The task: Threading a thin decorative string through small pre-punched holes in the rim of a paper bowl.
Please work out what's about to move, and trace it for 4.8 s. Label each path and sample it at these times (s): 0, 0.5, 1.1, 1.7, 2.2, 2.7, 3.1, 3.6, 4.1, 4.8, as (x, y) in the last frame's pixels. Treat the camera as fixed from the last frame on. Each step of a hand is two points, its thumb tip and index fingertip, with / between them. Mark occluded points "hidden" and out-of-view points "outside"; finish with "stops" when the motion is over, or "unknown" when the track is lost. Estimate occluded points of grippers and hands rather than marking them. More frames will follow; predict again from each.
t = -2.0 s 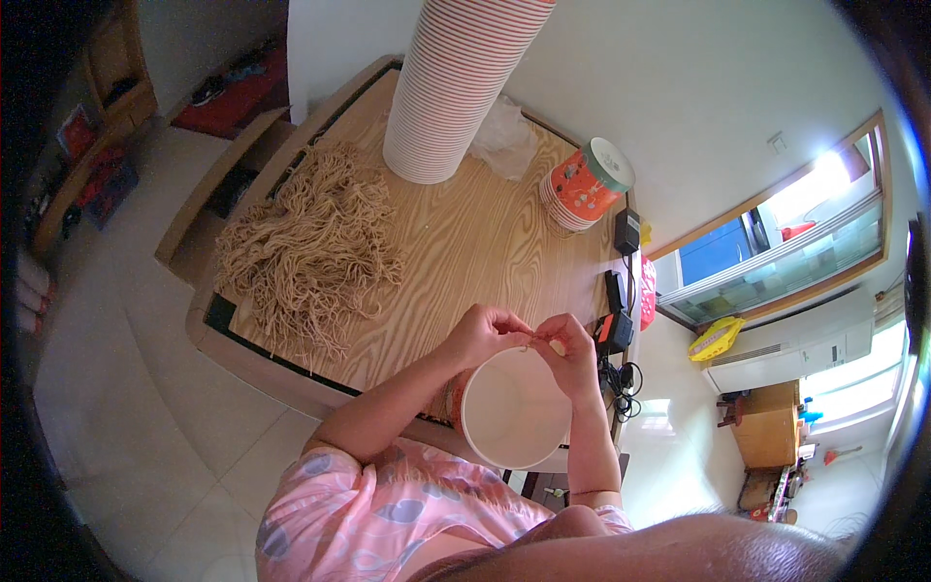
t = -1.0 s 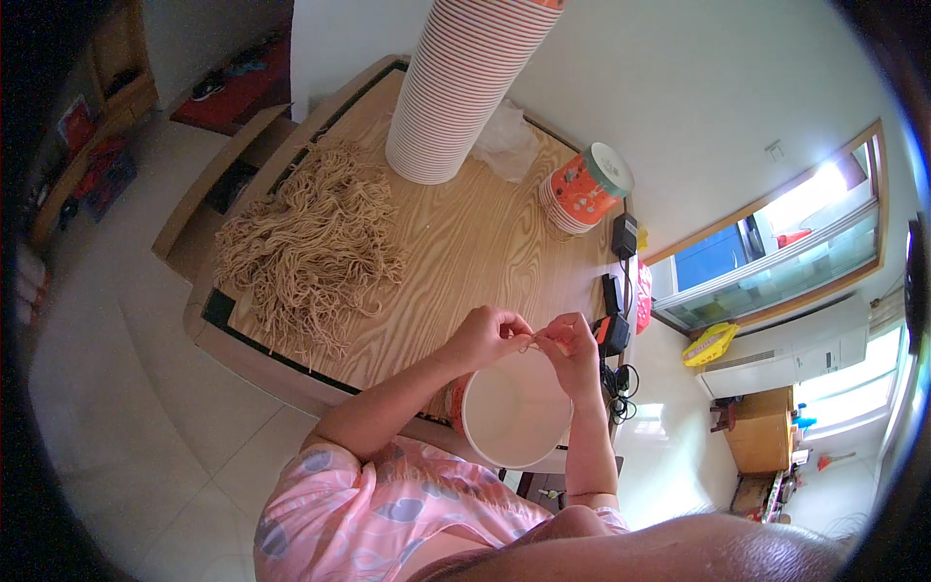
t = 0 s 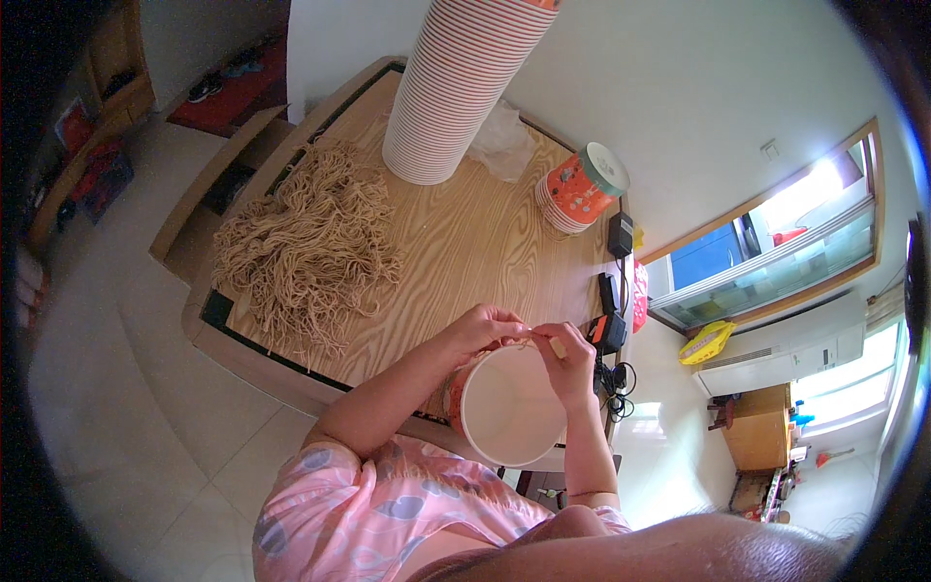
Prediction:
right hand: (540, 338)/(541, 331) (542, 339)/(543, 332) (540, 340)/(541, 335) (545, 330)/(543, 322) (538, 332)/(541, 330) (533, 332)/(535, 327) (521, 337)/(525, 336) (522, 336)/(524, 334) (525, 346)/(527, 344) (525, 341)/(524, 342)

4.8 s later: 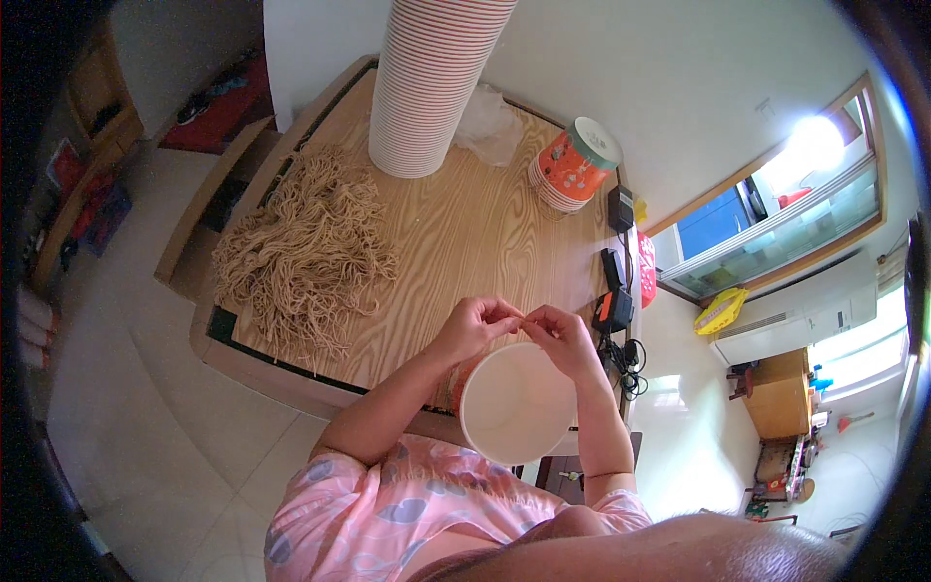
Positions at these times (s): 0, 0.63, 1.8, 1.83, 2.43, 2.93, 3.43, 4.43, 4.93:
thin tan string: (521, 322) (521, 324) (523, 311) (523, 311) (521, 304) (522, 308) (521, 306) (519, 302) (522, 319)
left hand: (517, 320)/(519, 317) (516, 325)/(514, 319) (514, 309)/(512, 306) (515, 308)/(512, 305) (517, 300)/(511, 298) (518, 311)/(514, 310) (516, 305)/(510, 302) (505, 298)/(505, 289) (519, 313)/(516, 310)

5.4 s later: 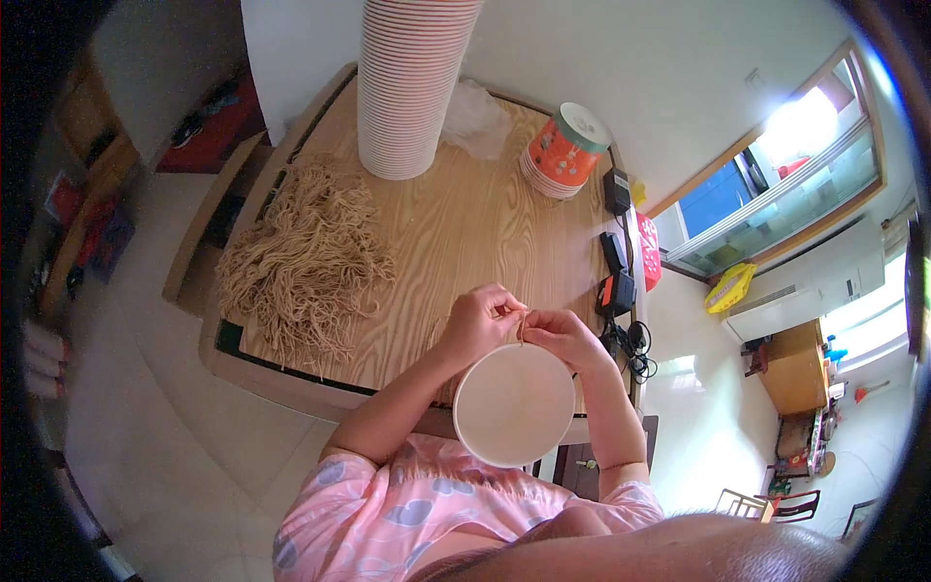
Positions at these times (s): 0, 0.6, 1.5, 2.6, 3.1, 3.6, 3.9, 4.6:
thin tan string: (522, 320) (521, 320) (519, 327) (517, 314) (515, 304) (514, 309) (509, 309) (511, 341)
left hand: (518, 313)/(517, 310) (514, 320)/(506, 315) (514, 333)/(511, 327) (518, 305)/(514, 306) (515, 289)/(513, 290) (508, 308)/(504, 303) (498, 304)/(493, 301) (502, 347)/(502, 336)
right hand: (527, 332)/(523, 338) (526, 324)/(525, 326) (526, 325)/(527, 324) (523, 318)/(521, 320) (518, 306)/(513, 312) (518, 306)/(517, 315) (519, 318)/(519, 328) (516, 338)/(512, 344)

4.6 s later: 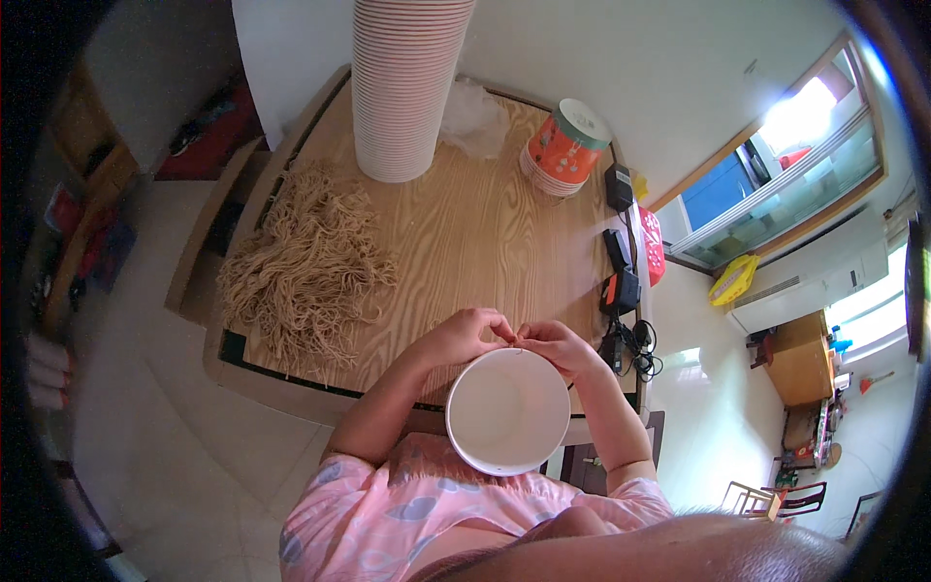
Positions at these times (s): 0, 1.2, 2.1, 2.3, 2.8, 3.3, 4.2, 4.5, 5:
orange paper bowl with white inside: (508, 410) (498, 375) (500, 377) (500, 376) (501, 375) (504, 316) (502, 365) stops
thin tan string: (515, 343) (533, 397) (521, 393) (521, 392) (521, 388) (529, 315) (529, 371) (535, 362) (535, 362)
left hand: (506, 350)/(506, 339) (517, 373)/(510, 366) (520, 368)/(514, 362) (519, 365)/(513, 359) (519, 363)/(516, 354) (499, 333)/(499, 319) (486, 309)/(495, 302) (494, 311)/(499, 299) (529, 396)/(532, 380)
right hand: (520, 340)/(516, 346) (534, 400)/(542, 384) (537, 398)/(537, 388) (536, 399)/(535, 390) (538, 393)/(536, 383) (564, 320)/(573, 299) (539, 333)/(536, 312) (573, 308)/(565, 300) (558, 343)/(549, 325)

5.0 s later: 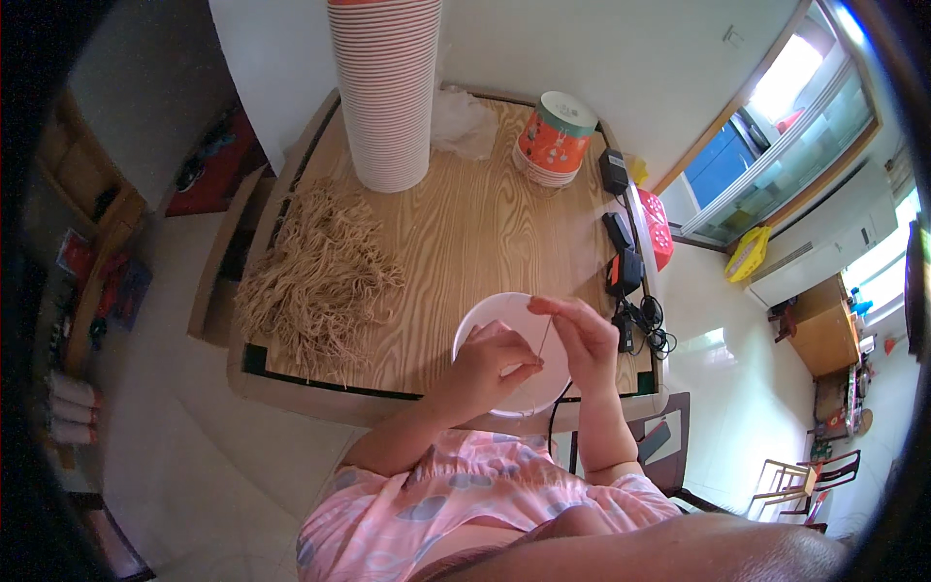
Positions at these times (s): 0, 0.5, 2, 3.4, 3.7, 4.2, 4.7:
thin tan string: (543, 346) (524, 356) (507, 336) stops
left hand: (535, 376)/(536, 360) (413, 386)/(402, 357) (388, 415)/(394, 373) (379, 431)/(387, 395) (380, 430)/(387, 397) stops
right hand: (555, 320)/(543, 303) (549, 344)/(541, 332) (600, 389)/(598, 362) (592, 403)/(590, 380) stops

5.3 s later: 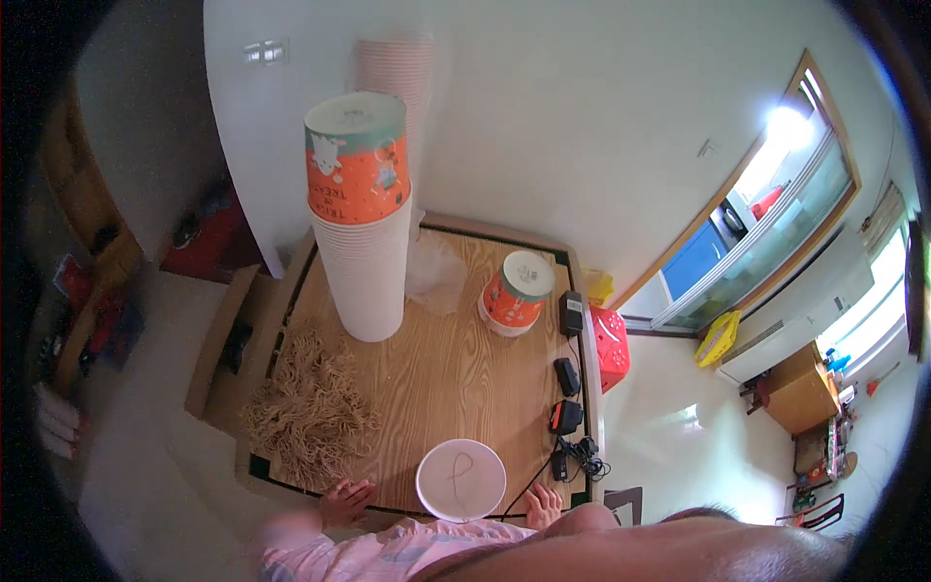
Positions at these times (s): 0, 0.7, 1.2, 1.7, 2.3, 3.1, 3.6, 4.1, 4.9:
orange paper bowl with white inside: (461, 480) (461, 480) (461, 480) (461, 480) (461, 480) (461, 480) (461, 480) (461, 480) (442, 474)
thin tan string: (458, 473) (458, 473) (458, 473) (458, 473) (451, 459) (454, 443) (455, 440) (451, 439) (445, 459)
left hand: (365, 518)/(371, 498) (383, 502)/(380, 477) (367, 566)/(357, 545) (351, 560)/(341, 545) (335, 523)/(328, 515) (455, 450)/(450, 441) (450, 441)/(450, 439) (452, 441)/(451, 438) (446, 446)/(442, 447)
right hand: (529, 509)/(528, 491) (543, 492)/(541, 477) (540, 462)/(540, 451) (490, 444)/(490, 436) (448, 461)/(447, 459) (460, 444)/(462, 443) (468, 436)/(469, 425) (462, 436)/(462, 436) (470, 450)/(465, 437)

